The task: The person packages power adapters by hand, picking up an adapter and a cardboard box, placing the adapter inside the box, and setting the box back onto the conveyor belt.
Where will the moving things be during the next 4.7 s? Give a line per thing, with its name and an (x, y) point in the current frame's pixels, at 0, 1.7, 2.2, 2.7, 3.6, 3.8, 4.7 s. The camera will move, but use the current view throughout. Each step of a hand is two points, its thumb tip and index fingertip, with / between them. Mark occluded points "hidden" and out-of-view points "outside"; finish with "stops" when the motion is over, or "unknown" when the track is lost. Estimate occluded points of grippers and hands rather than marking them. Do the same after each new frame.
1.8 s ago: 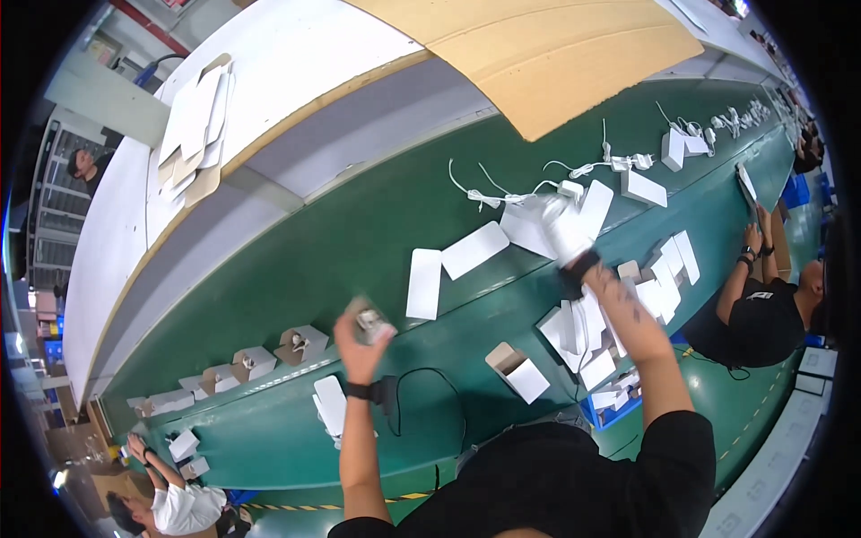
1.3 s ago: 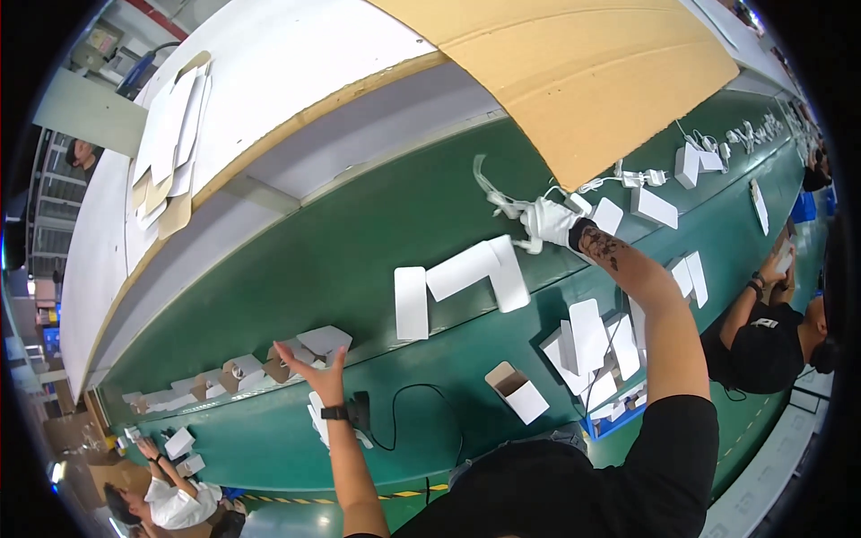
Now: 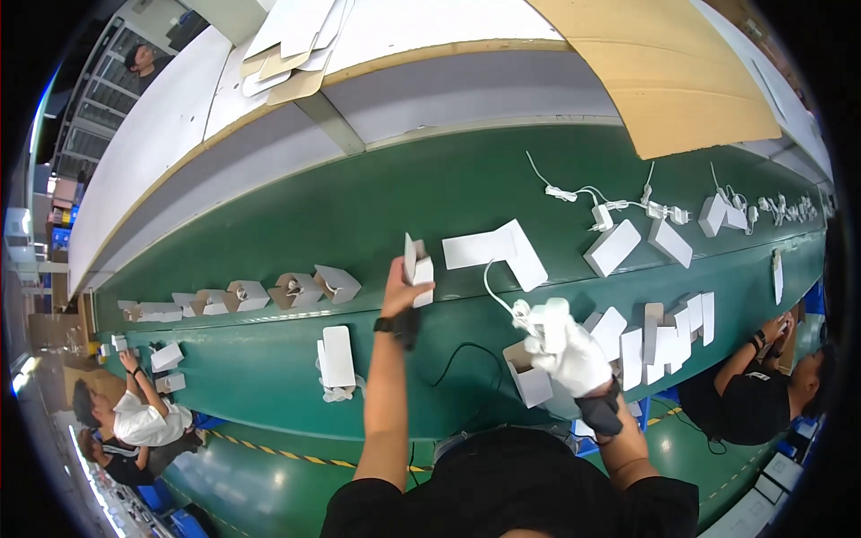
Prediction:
small white cardboard box: (418, 273) (353, 272) stops
small white cardboard box: (474, 249) (474, 249) (474, 249) (429, 266) (462, 297) (372, 281) (340, 298)
small white cardboard box: (522, 256) (522, 256) (522, 256) (522, 256) (522, 256) (522, 256) (452, 264)
white power adapter with cable: (538, 320) (352, 267) stops
white power adapter with cable: (601, 217) (569, 271) (521, 301) (528, 328) (461, 298) (370, 280) (342, 283)
left hand: (436, 285)/(412, 255) (510, 306)/(539, 306) (505, 299)/(514, 269) (429, 297)/(424, 250) (471, 319)/(454, 278) (398, 288)/(363, 267) (468, 301)/(458, 260)
right hand: (571, 322)/(537, 310) (576, 293)/(572, 259) (515, 322)/(516, 302) (540, 339)/(519, 319) (521, 275)/(521, 263) (572, 233)/(573, 225) (551, 229)/(558, 219)

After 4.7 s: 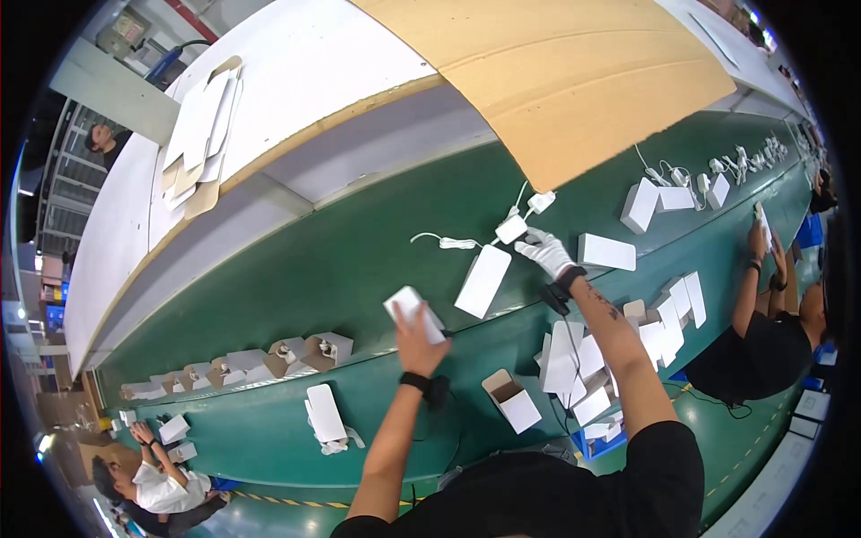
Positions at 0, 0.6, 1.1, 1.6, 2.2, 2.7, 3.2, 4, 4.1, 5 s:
small white cardboard box: (414, 316) (478, 377) (510, 389) stops
small white cardboard box: (483, 281) (483, 281) (483, 281) (483, 281) (472, 306) (495, 353) (481, 344) (385, 335) stops
small white cardboard box: (607, 252) (607, 252) (607, 252) (607, 252) (607, 252) (607, 252) (607, 252) (607, 252) (607, 252) (535, 272)
white power adapter with cable: (511, 229) (517, 259) (551, 336) (561, 357) (564, 330) (538, 361) (485, 340) (383, 329) stops
white power adapter with cable: (541, 200) (541, 200) (541, 200) (541, 200) (541, 200) (541, 200) (541, 200) (534, 326) (572, 343) (670, 380)
left hand: (444, 343)/(425, 305) (486, 409)/(493, 377) (468, 304)/(501, 301) (516, 340)/(525, 313) (479, 320)/(457, 292) (498, 383)/(499, 327) (481, 357)/(465, 315) (486, 323)/(519, 316) (491, 308)/(524, 295) (535, 294)/(534, 251)
right hand: (516, 252)/(522, 239) (510, 242)/(510, 254) (548, 339)/(544, 327) (539, 342)/(544, 342) (563, 331)/(546, 315) (532, 365)/(525, 347) (505, 315)/(499, 306) (533, 309)/(525, 295) (575, 331)/(559, 320) (668, 354)/(630, 362)

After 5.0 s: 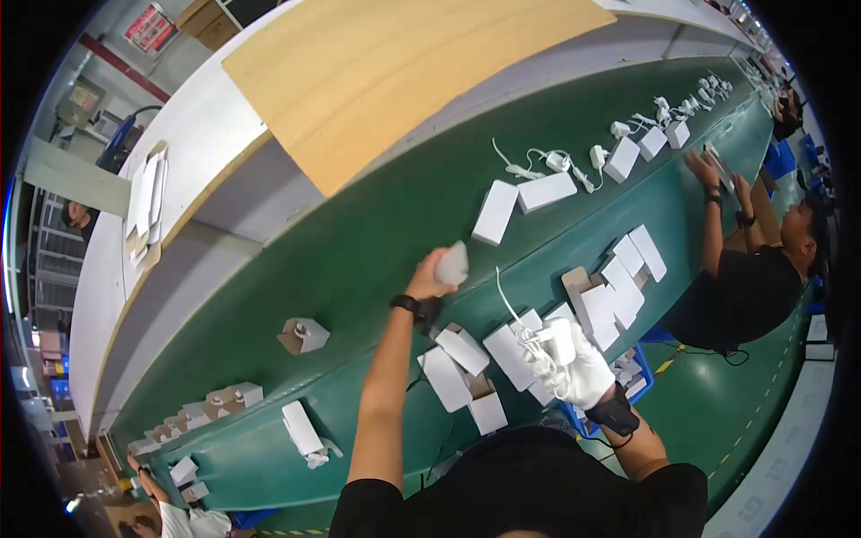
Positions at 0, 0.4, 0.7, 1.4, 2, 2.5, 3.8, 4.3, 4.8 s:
small white cardboard box: (452, 265) (472, 314) (485, 325) (367, 293) (319, 319) stops
small white cardboard box: (495, 211) (495, 211) (495, 211) (495, 211) (495, 211) (495, 211) (479, 318) (488, 306) (369, 287)
white power adapter with cable: (558, 343) (527, 340) (505, 324) (366, 288) (316, 316) stops
white power adapter with cable: (557, 161) (557, 161) (557, 161) (557, 161) (562, 213) (506, 323) (520, 316) (500, 302) (371, 284)
white power adapter with cable: (597, 156) (597, 156) (597, 156) (597, 156) (597, 156) (597, 156) (597, 156) (597, 156) (561, 187)
left hand: (462, 285)/(457, 247) (470, 340)/(484, 291) (486, 359)/(487, 307) (384, 310)/(355, 283) (500, 294)/(542, 299) (488, 281)/(509, 270) (482, 353)/(477, 294) (497, 339)/(482, 288) (387, 306)/(361, 284)
right hand: (579, 319)/(537, 332) (544, 321)/(507, 333) (495, 333)/(492, 319) (560, 187)/(569, 186) (557, 222)/(556, 222) (497, 327)/(499, 306) (511, 327)/(498, 304) (488, 323)/(487, 312) (548, 183)/(558, 188)

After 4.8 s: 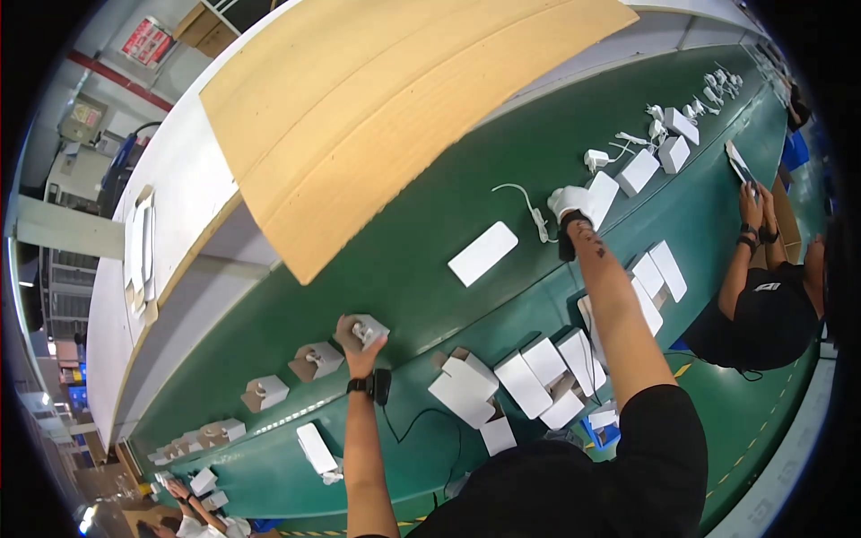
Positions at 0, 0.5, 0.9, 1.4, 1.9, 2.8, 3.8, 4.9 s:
small white cardboard box: (361, 334) (351, 383) stops
small white cardboard box: (483, 253) (483, 253) (483, 253) (434, 322) (432, 310) (500, 370) (337, 344) (337, 344)
small white cardboard box: (600, 196) (600, 196) (600, 196) (600, 196) (600, 196) (600, 196) (600, 196) (422, 301)
white power adapter with cable: (362, 331) (349, 380) (349, 380) (349, 380) (349, 380) (349, 380) (349, 380) hidden
white power adapter with cable: (558, 203) (556, 252) (551, 377) (542, 354) (553, 371) (507, 357) (332, 335) (332, 335)
white power adapter with cable: (596, 159) (596, 159) (596, 159) (596, 159) (596, 159) (596, 159) (578, 170) (574, 342)
left hand: (383, 341)/(357, 320) (475, 354)/(502, 345) (495, 333)/(516, 316) (464, 340)/(466, 314) (441, 329)/(428, 291) (510, 396)/(498, 343) (475, 338)/(479, 311) (418, 310)/(443, 305)
right hand: (545, 196)/(556, 201) (550, 258)/(540, 233) (544, 386)/(534, 365) (530, 346)/(527, 335) (545, 363)/(541, 349) (508, 377)/(507, 366) (565, 177)/(569, 169) (587, 338)/(558, 334)

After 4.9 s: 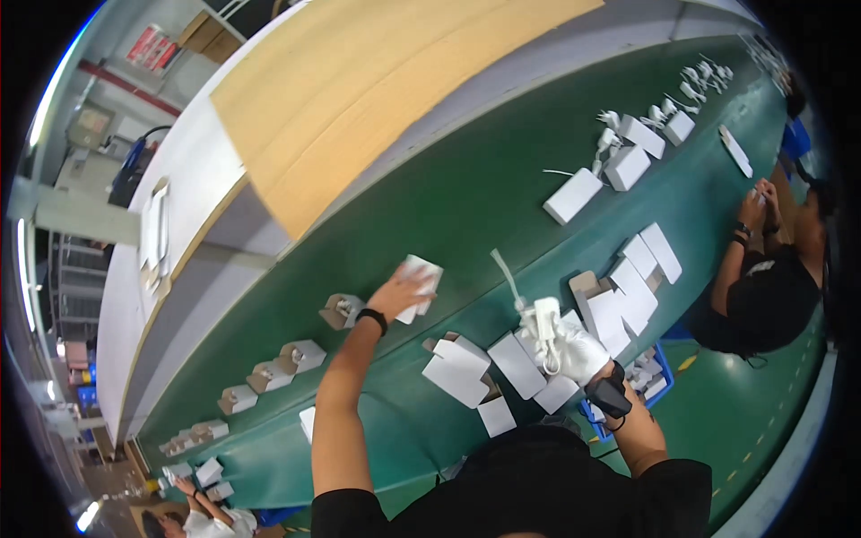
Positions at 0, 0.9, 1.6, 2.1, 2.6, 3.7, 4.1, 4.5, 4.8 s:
small white cardboard box: (417, 286) (468, 370) (406, 292) (337, 330) stops
small white cardboard box: (573, 196) (573, 196) (573, 196) (573, 196) (573, 196) (515, 236) (512, 316) (514, 355) (512, 359)
white power adapter with cable: (546, 320) (496, 372) (408, 292) (338, 324) stops
white power adapter with cable: (607, 139) (607, 139) (607, 139) (579, 151) (594, 199) (601, 280) (568, 351) (578, 375) (554, 380)
left hand: (414, 296)/(437, 291) (467, 404)/(479, 346) (425, 310)/(408, 281) (384, 331)/(337, 303) (517, 264)/(553, 268) (506, 265)/(499, 231) (496, 331)/(515, 284) (497, 368)/(514, 314) (500, 372)/(514, 316)
right hand: (559, 317)/(534, 313) (497, 369)/(486, 368) (552, 193)/(556, 185) (577, 149)/(587, 157) (609, 193)/(582, 182) (604, 291)/(567, 294) (567, 326)/(521, 350) (563, 338)/(542, 344) (537, 362)/(536, 340)

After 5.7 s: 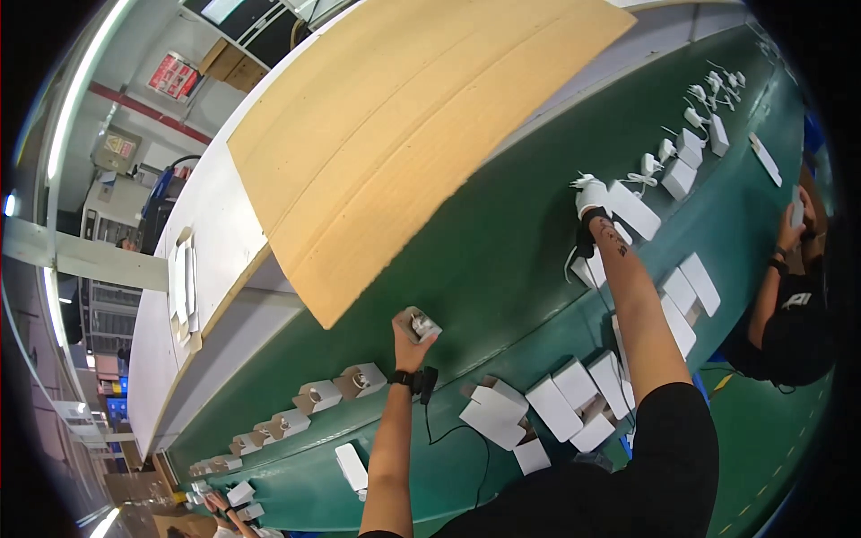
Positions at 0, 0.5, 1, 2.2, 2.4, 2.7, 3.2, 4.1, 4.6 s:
small white cardboard box: (417, 325) (406, 372) stops
small white cardboard box: (592, 265) (592, 265) (592, 265) (532, 343) (533, 367) (533, 376) (432, 315) (408, 348) (408, 348)
white power adapter with cable: (421, 324) (404, 369) stops
white power adapter with cable: (585, 186) (579, 196) (586, 403) (596, 386) (572, 380) (550, 389) (435, 314) (406, 342) (406, 342)
white power adapter with cable: (648, 164) (648, 164) (648, 164) (648, 164) (648, 164) (648, 164) (614, 188) (597, 399) (586, 368)
left hand: (437, 336)/(409, 309) (479, 357)/(478, 335) (554, 335)/(565, 310) (531, 382)/(537, 322) (543, 406)/(551, 343) (549, 409)/(544, 351) (458, 325)/(431, 303) (537, 343)/(559, 332) (539, 343)/(526, 303)
right hand: (580, 179)/(582, 178) (572, 202)/(566, 190) (576, 384)/(592, 359) (607, 389)/(588, 356) (569, 396)/(564, 369) (557, 389)/(553, 381) (607, 189)/(617, 194) (606, 401)/(592, 380) (567, 366)/(573, 343)

